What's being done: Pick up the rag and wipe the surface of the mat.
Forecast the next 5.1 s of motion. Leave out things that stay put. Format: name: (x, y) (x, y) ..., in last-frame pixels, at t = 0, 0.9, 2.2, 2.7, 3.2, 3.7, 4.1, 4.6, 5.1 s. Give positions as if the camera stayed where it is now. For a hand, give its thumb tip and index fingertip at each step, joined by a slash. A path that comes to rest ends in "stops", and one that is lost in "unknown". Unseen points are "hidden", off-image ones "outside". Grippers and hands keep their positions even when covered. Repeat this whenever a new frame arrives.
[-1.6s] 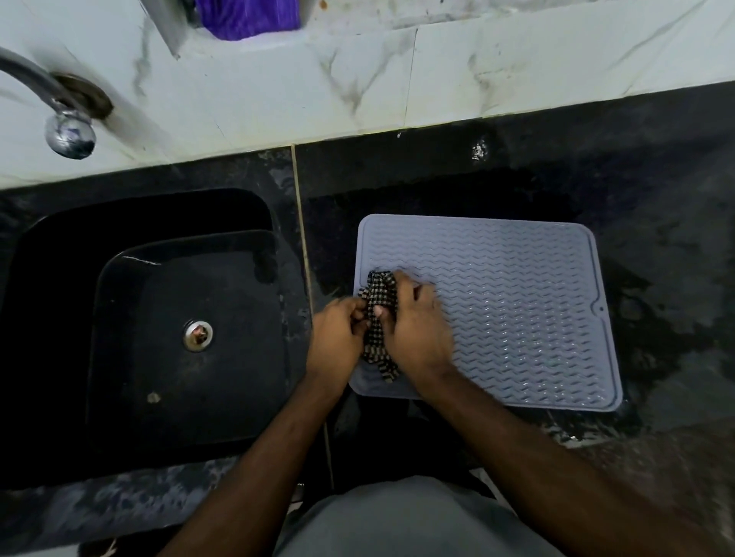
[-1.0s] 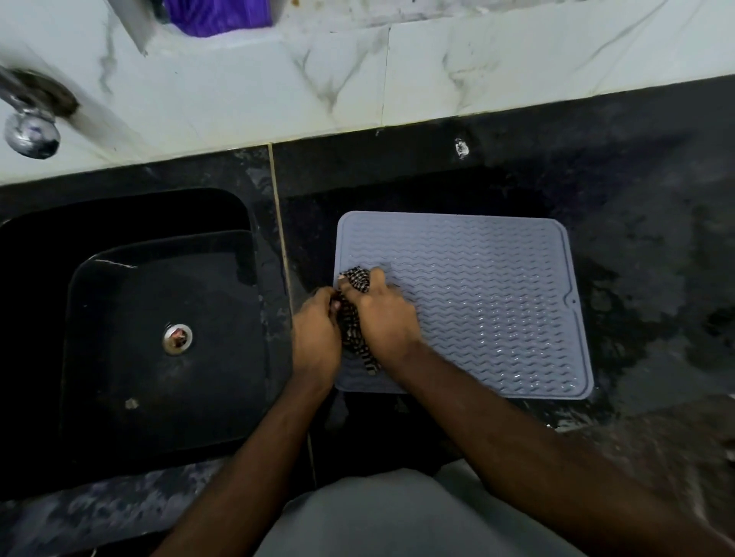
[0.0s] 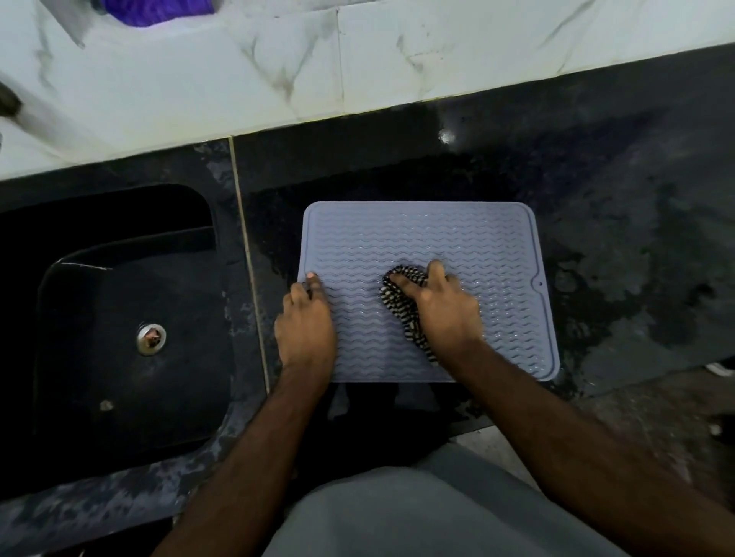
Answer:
black and white checkered rag: (407, 301) (491, 297) (499, 315) (440, 312) (410, 320) (354, 332) (360, 313) (303, 312) (334, 296)
left hand: (315, 306)/(306, 272) (440, 303)/(400, 264) (483, 332)/(466, 262) (455, 335)/(452, 266) (400, 353)/(363, 278) (339, 353)/(319, 284) (333, 356)/(314, 285) (328, 355)/(295, 287) (330, 340)/(310, 285)
right hand: (422, 303)/(399, 275) (497, 299)/(483, 274) (518, 306)/(522, 304) (448, 301)/(451, 304) (426, 302)/(435, 304) (354, 320)/(370, 299) (335, 311)/(335, 289) (305, 286)/(306, 254) (324, 318)/(324, 290)

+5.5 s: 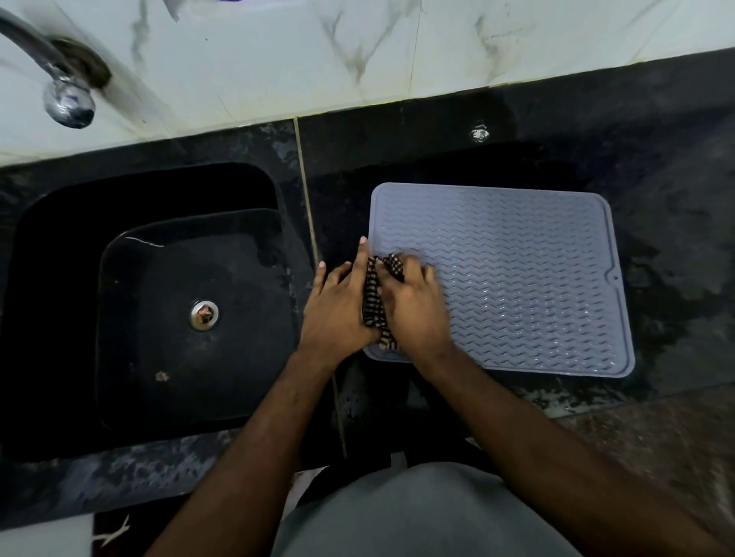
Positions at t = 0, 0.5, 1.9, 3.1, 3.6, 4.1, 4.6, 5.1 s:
black and white checkered rag: (380, 295) (386, 282) (528, 286) (615, 305) (577, 285) (621, 288) (641, 286) (630, 293)
left hand: (387, 319)/(358, 239) (393, 312)/(363, 237) (520, 340)/(518, 248) (580, 335)/(537, 256) (576, 337)/(533, 257) stops
right hand: (383, 287)/(380, 262) (391, 307)/(386, 291) (515, 313)/(518, 295) (632, 315)/(632, 308) (587, 295)/(566, 279) (639, 302)/(629, 300) (621, 304)/(626, 260) (593, 309)/(605, 287)

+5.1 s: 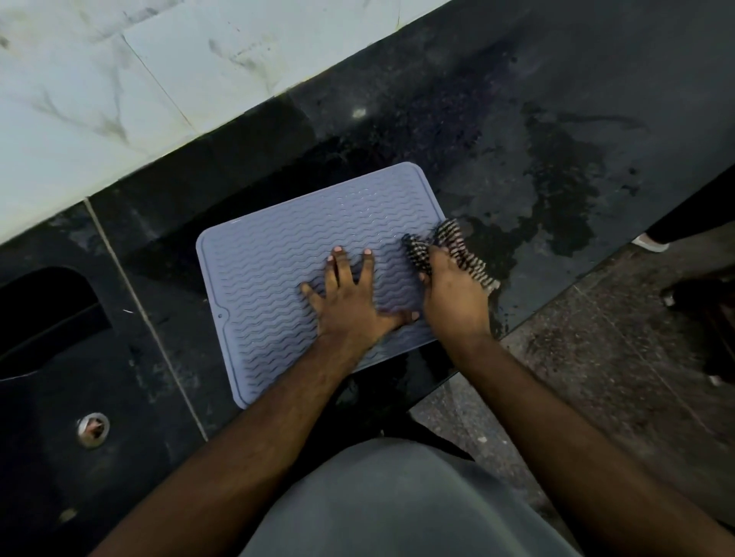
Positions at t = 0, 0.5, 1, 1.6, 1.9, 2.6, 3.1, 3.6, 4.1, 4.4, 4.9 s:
black and white checkered rag: (449, 251) (425, 254) (427, 254) (398, 268) (395, 268) (358, 285) (355, 288) (331, 291) (294, 306) (282, 313) (234, 331)
left hand: (417, 311)/(364, 250) (408, 323)/(366, 249) (406, 323)/(364, 250) (379, 323)/(359, 259) (364, 346)/(326, 271) (337, 360)/(294, 297) (321, 374)/(280, 314) (319, 374)/(277, 311) (273, 387)/(237, 323) (261, 395)/(224, 329) (249, 402)/(217, 330)
right hand: (425, 278)/(430, 254) (409, 283)/(430, 250) (419, 277)/(425, 260) (380, 292)/(381, 272) (386, 305)/(386, 280) (349, 313)/(352, 299) (339, 321)/(378, 291) (340, 311)/(344, 307) (311, 328)/(313, 317) (292, 337)/(301, 328) (238, 356)/(246, 345)

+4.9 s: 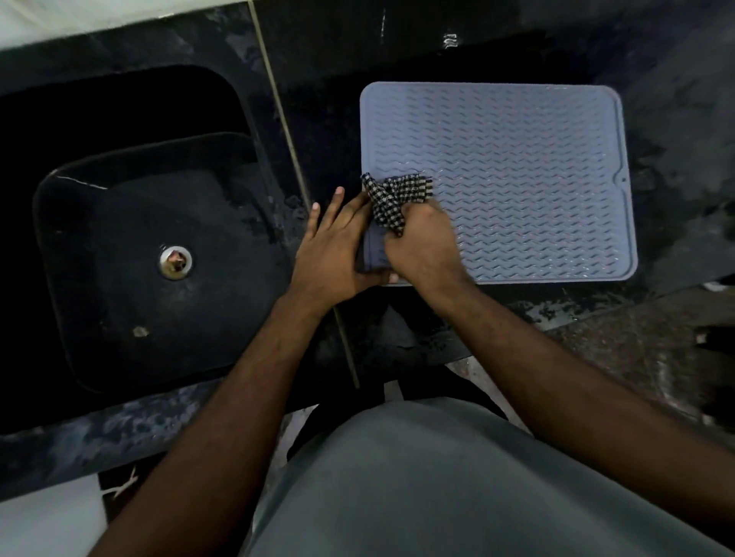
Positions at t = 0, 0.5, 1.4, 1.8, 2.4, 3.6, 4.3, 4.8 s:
black and white checkered rag: (396, 201) (386, 222) (372, 241) (389, 241) (457, 240) (533, 229) (608, 233) (603, 264)
left hand: (397, 276)/(371, 195) (344, 247)/(336, 199) (340, 251)/(333, 181) (365, 250)/(374, 191) (378, 232)/(381, 184) (537, 233)/(515, 198) (560, 266)/(535, 207) (564, 269)/(536, 205)
right hand: (395, 227)/(400, 220) (388, 228)/(390, 215) (391, 265)/(372, 223) (398, 265)/(385, 240) (491, 264)/(467, 227) (549, 255)/(544, 233) (632, 265)/(631, 233) (606, 276)/(610, 274)

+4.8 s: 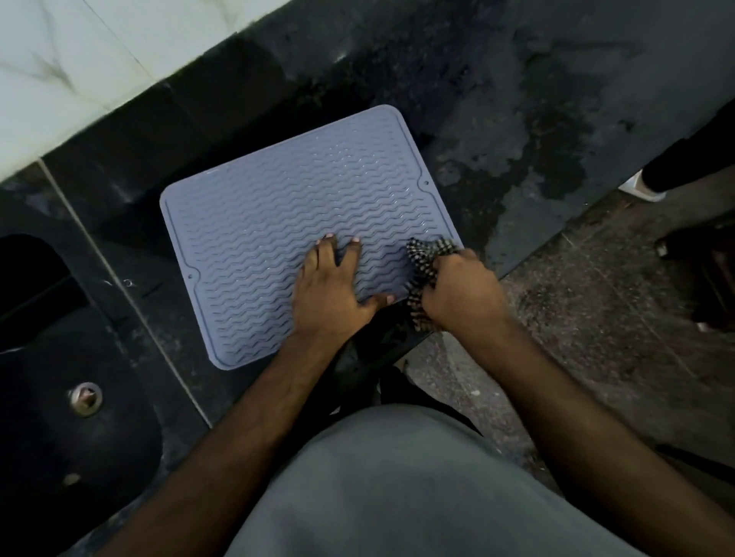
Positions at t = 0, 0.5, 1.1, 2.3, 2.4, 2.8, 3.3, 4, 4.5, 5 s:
black and white checkered rag: (427, 273) (417, 223) (423, 225) (373, 271) (367, 272) (327, 286) (274, 304) (208, 316) (173, 259) (202, 309)
left hand: (391, 293)/(352, 240) (380, 310)/(351, 245) (383, 310)/(349, 247) (322, 330)/(291, 257) (321, 331)/(290, 258) (297, 331)/(257, 259) (263, 341)/(231, 281) (205, 354)/(182, 307) (216, 346)/(121, 300) (214, 343)/(126, 308)
right hand: (429, 286)/(440, 278) (446, 248)/(429, 201) (428, 267)/(406, 227) (376, 304)/(380, 264) (361, 307)/(373, 267) (327, 321)/(330, 280) (273, 337)/(276, 297) (187, 347)/(195, 334) (191, 277)/(181, 257) (215, 342)/(193, 309)

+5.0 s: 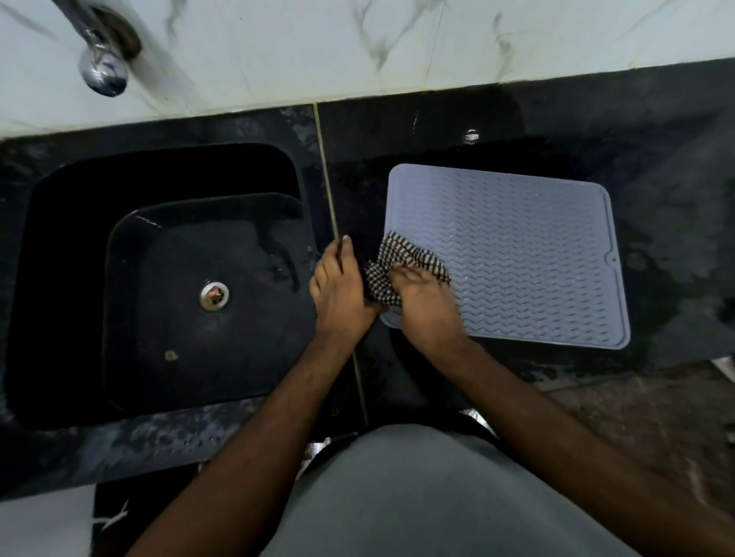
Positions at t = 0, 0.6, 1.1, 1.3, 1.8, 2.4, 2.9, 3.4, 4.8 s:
black and white checkered rag: (401, 268) (405, 269) (408, 277) (410, 296) (419, 281) (461, 272) (523, 279) (573, 280) (506, 306)
left hand: (392, 300)/(345, 238) (394, 296)/(378, 229) (388, 271)/(375, 244) (398, 275)/(387, 250) (384, 261)/(391, 241) (414, 275)/(405, 249) (455, 269)/(408, 249) (547, 316)/(505, 249) (485, 276)/(493, 257)
right hand: (398, 300)/(390, 265) (386, 304)/(389, 269) (395, 302)/(389, 271) (401, 319)/(391, 288) (426, 288)/(403, 261) (474, 275)/(440, 258) (537, 288)/(510, 261) (587, 286)/(559, 260) (501, 311)/(516, 297)

